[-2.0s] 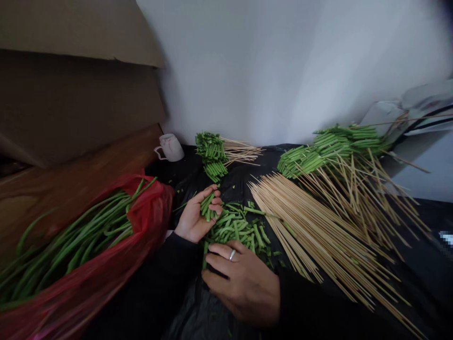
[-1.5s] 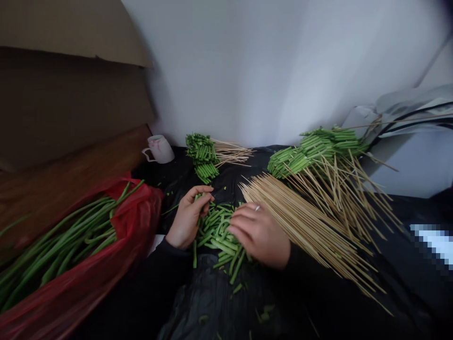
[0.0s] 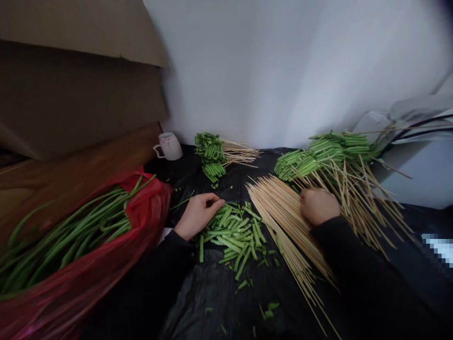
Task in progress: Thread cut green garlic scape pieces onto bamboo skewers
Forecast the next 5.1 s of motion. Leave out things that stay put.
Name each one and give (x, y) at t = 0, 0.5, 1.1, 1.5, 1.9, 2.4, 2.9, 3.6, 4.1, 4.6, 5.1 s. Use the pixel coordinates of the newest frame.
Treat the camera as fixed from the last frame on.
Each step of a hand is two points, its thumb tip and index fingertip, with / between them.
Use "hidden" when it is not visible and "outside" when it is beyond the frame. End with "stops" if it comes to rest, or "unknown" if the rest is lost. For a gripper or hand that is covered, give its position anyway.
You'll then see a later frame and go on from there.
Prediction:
bamboo skewer: hidden hidden (270, 211) (286, 263) (286, 261) (286, 261) (285, 263) (280, 257) stops
green garlic scape piece: hidden hidden (218, 195) (223, 193) (230, 198) (231, 198) (230, 199) (232, 201) (234, 201) (235, 201) (237, 203)
left hand: (226, 201)/(224, 208) (225, 203)/(224, 206) (223, 191)/(222, 196) (226, 196)/(226, 191) (231, 202)/(229, 196) (230, 202)/(230, 196) (230, 201)/(228, 197) (232, 205)/(231, 195) (233, 202)/(232, 201) (236, 204)/(234, 203) (238, 206)/(237, 204)
right hand: (307, 200)/(305, 202) (295, 195)/(293, 195) (259, 211)/(256, 212) (261, 211)/(250, 203) (258, 214)/(247, 203) (259, 213)/(247, 204) (258, 214)/(247, 204) (254, 216)/(245, 213) (255, 216)/(246, 214) (252, 215)/(246, 221) (250, 215)/(249, 227)

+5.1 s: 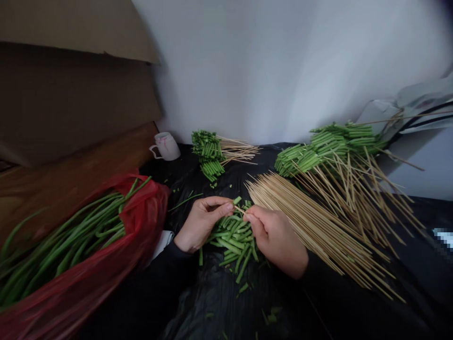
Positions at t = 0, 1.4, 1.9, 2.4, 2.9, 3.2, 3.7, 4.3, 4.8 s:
bamboo skewer: (283, 261) (285, 253) (294, 233) hidden hidden hidden hidden hidden hidden
bamboo skewer: hidden hidden hidden (283, 201) (274, 202) (271, 200) (254, 210) (256, 211) (256, 215)
green garlic scape piece: (235, 203) (214, 186) (219, 190) hidden hidden hidden hidden hidden hidden
pale green garlic scape piece: hidden hidden hidden hidden (235, 244) (221, 192) (217, 194) (221, 195) (226, 197)
left hand: (236, 207)/(235, 205) (217, 191)/(214, 188) (222, 195)/(221, 190) (241, 255)/(240, 245) (238, 251)/(235, 243) (225, 198)/(224, 197) (219, 195)/(222, 192) (222, 197)/(225, 196) (228, 201)/(229, 200)
right hand: (249, 216)/(248, 228) (258, 206)/(256, 212) (280, 197)/(280, 199) (274, 193)/(268, 194) (269, 197)/(261, 198) (267, 200)/(258, 196) (258, 213)/(246, 203) (258, 214)/(246, 204) (256, 217)/(245, 209)

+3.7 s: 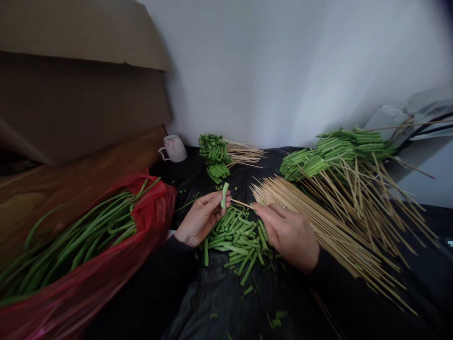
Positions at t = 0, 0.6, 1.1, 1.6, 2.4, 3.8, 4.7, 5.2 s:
pale green garlic scape piece: (224, 195) (228, 197) (233, 199) (230, 195) (239, 203) (258, 198) (257, 199) (252, 205)
left hand: (226, 196)/(229, 193) (229, 199)/(231, 197) (234, 203)/(236, 202) (229, 199)/(229, 198) (241, 207)/(239, 209) (247, 239)/(243, 233) (228, 199)/(230, 193) (222, 196)/(225, 188)
right hand: (265, 216)/(252, 206) (264, 216)/(252, 207) (262, 219)/(251, 212) (260, 216)/(255, 218) (256, 219)/(251, 221) (268, 207)/(262, 210) (267, 208)/(262, 210) (263, 214)/(255, 212)

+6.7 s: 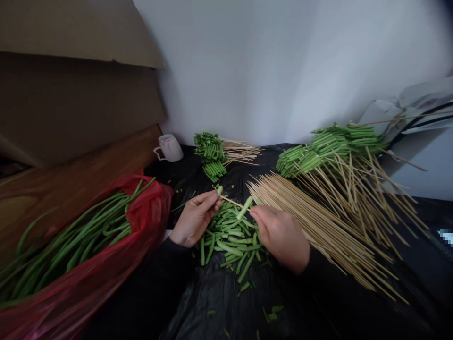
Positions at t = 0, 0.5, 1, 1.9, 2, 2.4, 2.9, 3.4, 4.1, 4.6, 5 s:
bamboo skewer: (253, 213) (253, 215) (253, 216) (253, 209) (258, 206) (258, 206) (257, 206) (253, 211) stops
pale green garlic scape piece: (245, 208) (246, 210) (245, 211) (248, 204) (252, 201) (252, 200) (251, 201) (247, 208) stops
pale green garlic scape piece: (219, 193) (221, 194) (224, 196) (244, 202) (247, 199) (247, 198) (246, 199) (242, 206) stops
left hand: (220, 196)/(221, 193) (223, 198)/(224, 196) (225, 199)/(226, 198) (243, 215)/(243, 206) (243, 220)/(243, 215) (239, 234)/(240, 234) (223, 198)/(223, 193) (218, 195)/(220, 191) (222, 199)/(221, 195) (220, 198)/(221, 196) (225, 201)/(226, 202)

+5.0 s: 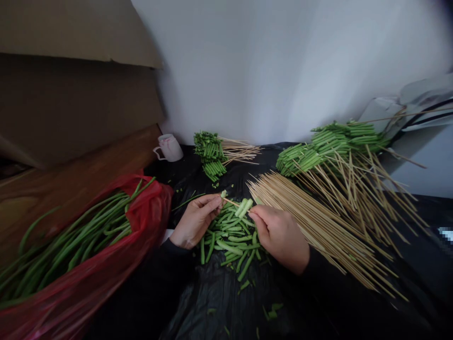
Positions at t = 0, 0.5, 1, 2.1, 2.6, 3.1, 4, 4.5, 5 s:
bamboo skewer: (253, 213) (249, 215) (262, 205) (255, 209) (254, 210) (254, 210) (253, 212) stops
pale green garlic scape piece: (246, 209) (246, 210) (255, 200) (248, 205) (248, 206) (248, 206) (246, 208) stops
pale green garlic scape piece: (241, 207) (241, 209) (251, 198) (243, 205) stops
pale green garlic scape piece: (222, 196) (236, 206) (247, 196) (239, 203) (239, 203) (239, 204) (238, 204) stops
left hand: (225, 200)/(226, 201) (238, 211)/(238, 210) (237, 231)/(238, 229) (218, 196)/(220, 193) (216, 195)/(218, 192) (217, 196)/(217, 192) (218, 196)/(217, 194) (219, 197)/(219, 196) (221, 198)/(223, 198)
right hand: (253, 214)/(252, 223) (252, 215)/(250, 223) (260, 205)/(258, 213) (256, 213)/(250, 216) (256, 213)/(250, 216) (256, 214)/(250, 217) (253, 213)/(248, 217) (254, 215)/(248, 220) (254, 216)/(248, 221)

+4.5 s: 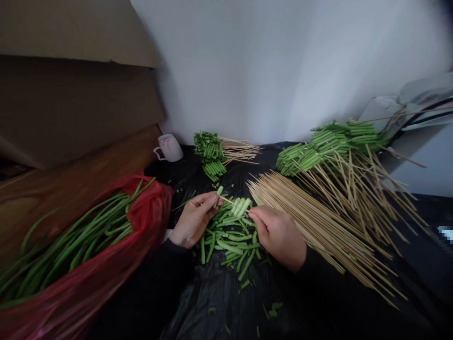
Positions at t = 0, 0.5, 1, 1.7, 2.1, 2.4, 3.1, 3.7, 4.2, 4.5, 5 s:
bamboo skewer: (252, 213) (252, 215) (251, 209) (262, 205) (267, 203) (269, 210) (259, 212) (259, 213) (257, 213) (257, 214) (254, 217)
pale green garlic scape piece: (245, 208) (245, 209) (245, 205) (256, 202) (262, 202) (263, 204) (253, 209) (252, 210) (251, 211) (251, 212) (249, 214)
pale green garlic scape piece: (241, 206) (241, 207) (241, 203) (252, 199) (258, 200) (258, 202) (249, 207) (248, 208) (247, 209) (247, 209) (245, 212)
pale green garlic scape piece: (236, 204) (236, 205) (237, 201) (248, 198) (254, 198) (254, 200) (245, 205) (245, 205) (244, 207) (243, 207) (241, 209)
pale green garlic scape piece: (219, 193) (221, 195) (233, 198) (245, 197) (250, 198) (249, 199) (242, 203) (241, 204) (240, 204) (240, 205) (237, 207)
pale green garlic scape piece: hidden hidden hidden hidden hidden (223, 195) (220, 194) (222, 194) (224, 195) (224, 196) (231, 201)
left hand: (219, 197)/(220, 196) (221, 198)/(223, 199) (233, 206)/(233, 204) (245, 241)/(241, 241) (240, 223)/(241, 223) (222, 199)/(223, 196) (221, 198)/(219, 195) (222, 200)/(221, 196) (224, 200)/(222, 197) (224, 200)/(223, 199) (232, 206)/(230, 206)
right hand: (254, 215)/(249, 220) (254, 216)/(248, 221) (254, 212)/(249, 215) (266, 208)/(261, 209) (272, 212)/(263, 202) (271, 213)/(263, 207) (269, 218)/(257, 212) (269, 219)/(256, 214) (267, 220)/(256, 216) (266, 219)/(256, 217) (264, 222)/(254, 219)

